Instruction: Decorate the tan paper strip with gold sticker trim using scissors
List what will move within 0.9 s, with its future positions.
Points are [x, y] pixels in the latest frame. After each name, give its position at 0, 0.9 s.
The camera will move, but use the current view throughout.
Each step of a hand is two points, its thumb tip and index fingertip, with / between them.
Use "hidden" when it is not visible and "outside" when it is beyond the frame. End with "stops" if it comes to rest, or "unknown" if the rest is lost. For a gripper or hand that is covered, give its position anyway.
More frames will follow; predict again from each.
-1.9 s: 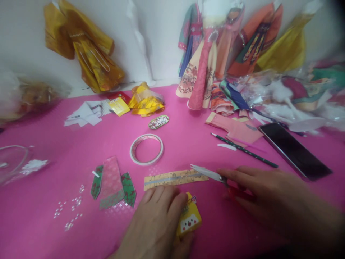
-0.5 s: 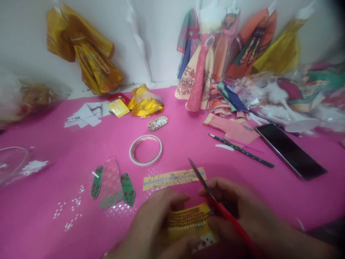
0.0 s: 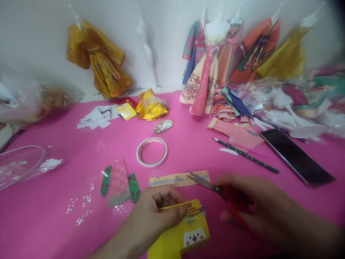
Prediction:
red-handled scissors: [221, 192] [221, 200]
yellow pack of gold stickers: [182, 229] [177, 224]
left hand: [194, 209]/[183, 213] [186, 202]/[181, 205]
right hand: [225, 208]/[214, 195] [239, 199]/[214, 193]

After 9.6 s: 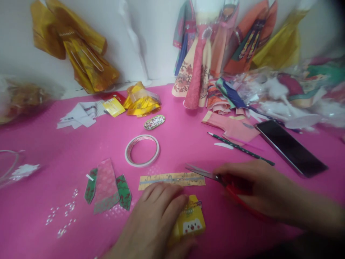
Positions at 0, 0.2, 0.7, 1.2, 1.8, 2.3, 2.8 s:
red-handled scissors: [220, 179] [218, 181] [218, 204] [219, 203] [223, 196] [222, 198] [220, 199]
yellow pack of gold stickers: [188, 218] [187, 218] [192, 234] [189, 249] [171, 230] [172, 227] [171, 226]
left hand: [192, 231]/[190, 200] [183, 227]/[186, 201] [189, 244]/[188, 210] [199, 237]/[185, 228] [179, 206]/[169, 211] [177, 200]/[171, 207] [179, 203]/[173, 208]
right hand: [229, 183]/[213, 179] [227, 190]/[213, 189] [206, 223]/[199, 201] [205, 243]/[194, 199] [235, 199]/[212, 188] unknown

